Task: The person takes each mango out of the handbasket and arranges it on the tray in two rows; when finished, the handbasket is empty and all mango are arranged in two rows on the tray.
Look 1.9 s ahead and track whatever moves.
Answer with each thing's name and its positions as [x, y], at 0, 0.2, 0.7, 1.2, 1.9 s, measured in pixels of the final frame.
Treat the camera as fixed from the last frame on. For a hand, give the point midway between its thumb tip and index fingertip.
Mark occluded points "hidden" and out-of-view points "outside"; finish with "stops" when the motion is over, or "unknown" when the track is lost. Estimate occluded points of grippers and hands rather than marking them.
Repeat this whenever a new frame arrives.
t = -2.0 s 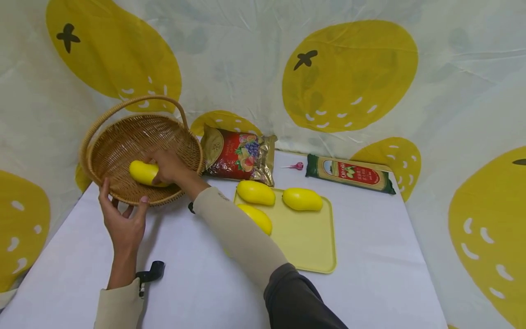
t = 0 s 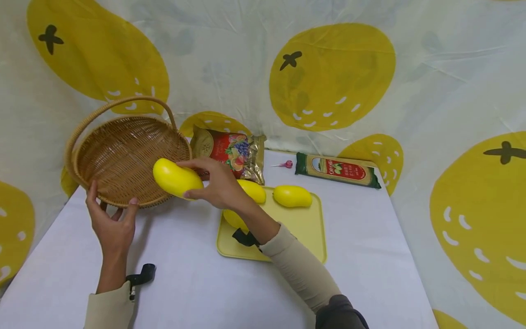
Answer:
yellow mango: [178, 179] [191, 181] [227, 192] [262, 205] [287, 220]
right hand: [184, 179] [198, 183] [234, 193] [270, 206] [296, 222]

